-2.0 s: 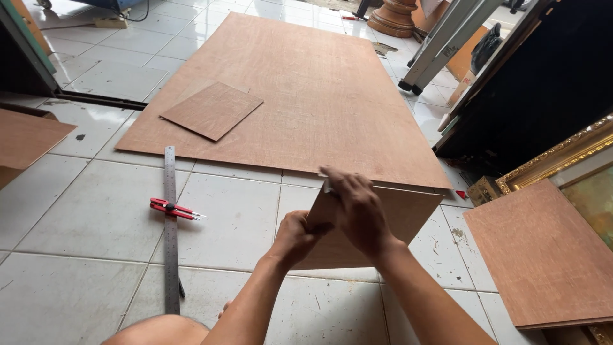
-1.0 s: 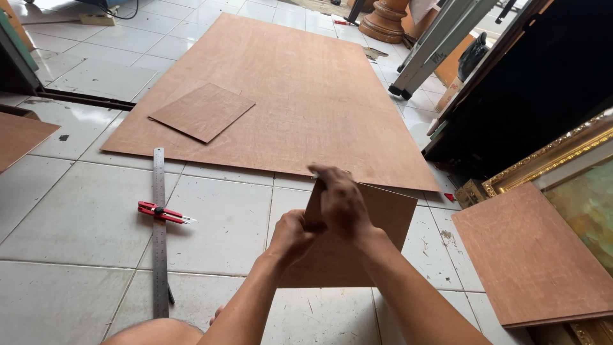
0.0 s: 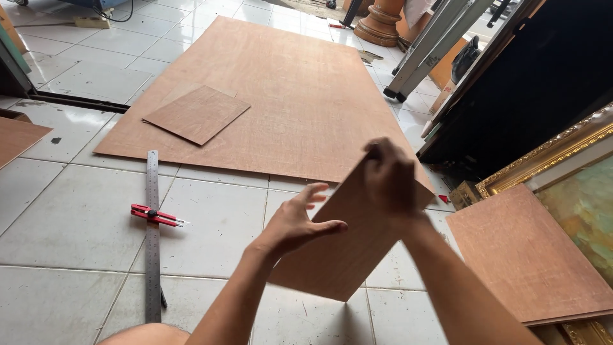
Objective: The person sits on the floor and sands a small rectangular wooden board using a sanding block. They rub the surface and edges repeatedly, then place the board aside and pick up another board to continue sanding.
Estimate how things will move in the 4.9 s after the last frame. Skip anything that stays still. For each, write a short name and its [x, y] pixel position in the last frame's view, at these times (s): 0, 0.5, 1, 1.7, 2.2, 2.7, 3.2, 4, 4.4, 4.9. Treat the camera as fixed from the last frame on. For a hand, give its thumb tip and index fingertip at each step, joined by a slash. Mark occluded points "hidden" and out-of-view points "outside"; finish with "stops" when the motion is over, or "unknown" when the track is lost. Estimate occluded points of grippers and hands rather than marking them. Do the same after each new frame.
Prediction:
small rectangular plywood board: [347, 230] [336, 259] [334, 265] [332, 267] [332, 263] [330, 254] [331, 243] [344, 259] [340, 254] [336, 245]
folded piece of sandpaper: [374, 151] [386, 181] [368, 190] [337, 178] [315, 174] [381, 188] [378, 184] [336, 199] [319, 192] [341, 194]
left hand: [346, 228]/[327, 187] [324, 236]/[323, 234] [326, 236]/[325, 231] [317, 236]/[320, 232] [313, 234]/[316, 229] [321, 232]/[319, 228] [318, 227]/[315, 227] [326, 233]/[322, 221] [320, 231]/[322, 227] [314, 224]/[314, 221]
right hand: [375, 161]/[365, 148] [380, 195]/[371, 176] [365, 211]/[359, 181] [340, 204]/[328, 171] [321, 205]/[303, 173] [379, 211]/[386, 183] [370, 206]/[376, 166] [335, 210]/[327, 188] [328, 205]/[316, 186] [349, 200]/[335, 184]

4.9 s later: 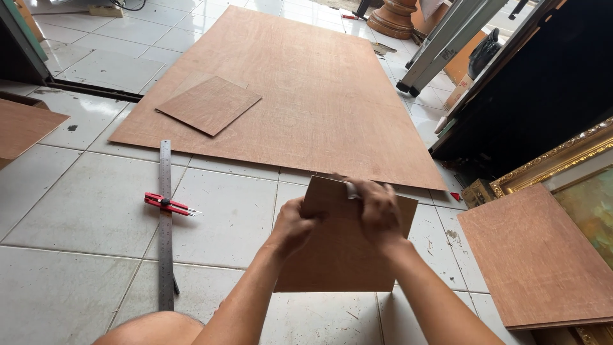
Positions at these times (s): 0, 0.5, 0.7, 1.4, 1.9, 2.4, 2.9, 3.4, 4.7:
small rectangular plywood board: [345, 240] [343, 244] [343, 249] [331, 241] [325, 241] [328, 240] [330, 240] [338, 236] [323, 223]
folded piece of sandpaper: [351, 189] [343, 187] [384, 194] [305, 233] [299, 210] [320, 211] [340, 218] [382, 243] [308, 227]
left hand: [324, 218]/[324, 215] [324, 220]/[324, 216] [331, 222]/[330, 218] [286, 184]/[301, 184] [282, 174]/[283, 183] [288, 177]/[282, 181] [303, 175]/[284, 186] [316, 199]/[311, 188] [297, 202]/[280, 177]
right hand: [359, 195]/[345, 179] [356, 198]/[340, 173] [390, 212]/[378, 191] [296, 263]/[292, 227] [270, 236]/[274, 205] [294, 235]/[302, 207] [314, 219]/[323, 209] [361, 224]/[369, 228] [282, 245]/[289, 217]

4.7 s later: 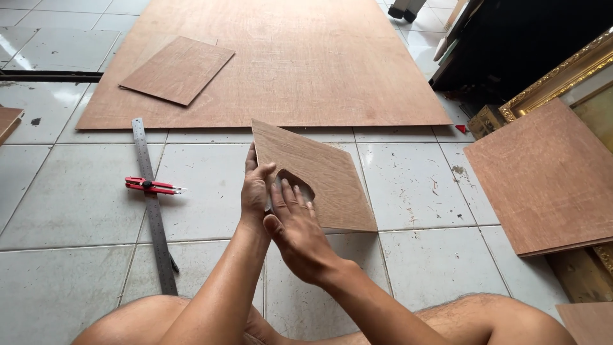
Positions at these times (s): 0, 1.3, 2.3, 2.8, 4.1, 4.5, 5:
small rectangular plywood board: [312, 182] [316, 185] [337, 151] [319, 185] [313, 183] stops
folded piece of sandpaper: [292, 190] [363, 175] [473, 123] [340, 175] [359, 194] [331, 177] [315, 169]
left hand: [279, 163]/[259, 139] [268, 158]/[271, 145] [294, 155]/[308, 157] [278, 155]/[272, 136] [281, 135]/[273, 127] [250, 130]/[270, 126] [265, 129]/[273, 134]
right hand: [262, 214]/[274, 181] [340, 158]/[351, 159] [492, 115]/[475, 118] [326, 178]/[347, 196] [337, 182]/[352, 171] [308, 176]/[316, 159] [297, 164]/[302, 157]

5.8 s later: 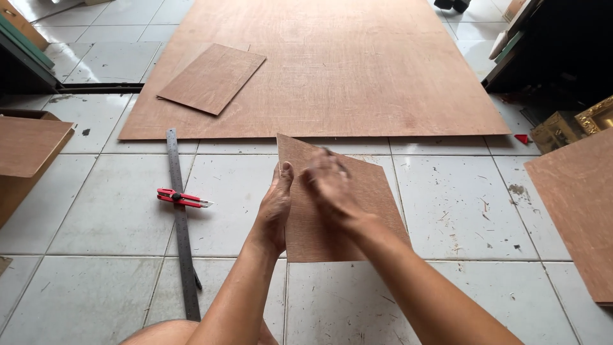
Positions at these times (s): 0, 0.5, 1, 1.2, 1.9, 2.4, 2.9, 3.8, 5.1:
small rectangular plywood board: [340, 203] [342, 205] [343, 201] [333, 195] [334, 190] [339, 196] [341, 202] [346, 205] [345, 179]
folded piece of sandpaper: [328, 166] [338, 175] [338, 204] [354, 222] [365, 232] [367, 212] [374, 205] [383, 182] [443, 262]
left hand: [290, 156]/[284, 156] [290, 164]/[291, 156] [286, 170]/[279, 157] [275, 166]/[268, 151] [279, 167]/[265, 150] [285, 165]/[275, 148] [285, 168]/[278, 154] [310, 176]/[290, 153] [274, 154]/[270, 138]
right hand: [303, 168]/[315, 151] [328, 158]/[332, 159] [312, 213]/[327, 187] [353, 209]/[339, 212] [356, 219]/[359, 207] [350, 220]/[361, 196] [355, 183]/[365, 179] [365, 167]/[376, 164] [444, 214]/[453, 220]

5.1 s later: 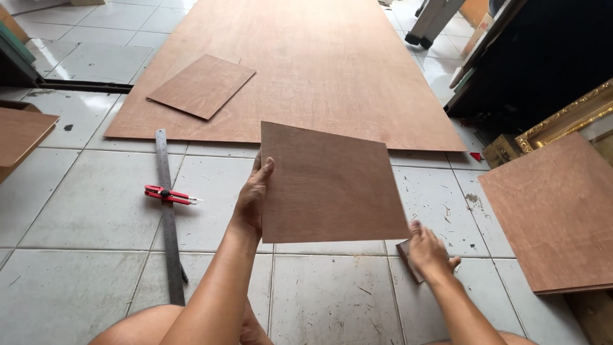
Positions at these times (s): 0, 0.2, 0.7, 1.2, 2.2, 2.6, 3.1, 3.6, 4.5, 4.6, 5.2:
small rectangular plywood board: [329, 185] [351, 175] [311, 215] [366, 178] [204, 85] [204, 85] [204, 85] [204, 85] [204, 85] [204, 85] hidden
folded piece of sandpaper: [414, 259] [428, 249] [428, 249] [428, 249] [428, 249] [428, 249] [431, 249] [438, 238] [444, 243] stops
larger rectangular plywood board: [559, 213] [559, 213] [559, 213] [559, 213] [559, 213] [559, 213] [559, 213] [559, 213] [559, 213] [559, 213] outside
left hand: [276, 152]/[269, 140] [276, 160]/[273, 153] [386, 240]/[383, 196] [266, 166]/[262, 177] [183, 144]/[189, 141] [339, 220]/[330, 210] [322, 277]/[314, 239] [331, 280]/[320, 227] [405, 255]/[402, 232] [458, 255]/[457, 230] outside/[583, 228]
right hand: [415, 215]/[422, 224] [464, 196]/[412, 201] [386, 195]/[372, 197] [410, 208]/[402, 208] [249, 132]/[243, 141] [353, 209]/[350, 207] [397, 257]/[396, 248] [392, 255]/[393, 255] [537, 210]/[541, 208] [586, 236]/[596, 233] [587, 277]/outside

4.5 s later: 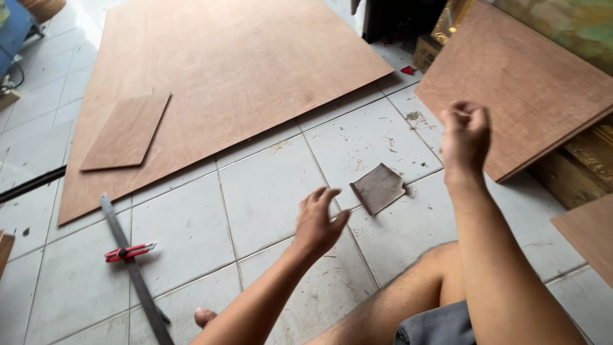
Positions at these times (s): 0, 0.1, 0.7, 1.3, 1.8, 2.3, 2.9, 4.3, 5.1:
larger rectangular plywood board: [512, 88] [512, 88] [499, 86] [487, 85] stops
left hand: [347, 212]/[340, 191] [390, 191]/[386, 166] [562, 122]/[519, 102] [549, 132]/[515, 119] [500, 141]/[468, 140] [475, 144]/[449, 150] [491, 135]/[464, 146] [518, 108]/[569, 71] [526, 114]/[586, 74]
right hand: [444, 113]/[451, 107] [500, 116]/[513, 107] [526, 154]/[562, 140] [523, 151]/[552, 145] [516, 162]/[536, 153] [506, 168]/[518, 158] [501, 179]/[514, 176] [490, 176]/[502, 184] [491, 170]/[506, 178]

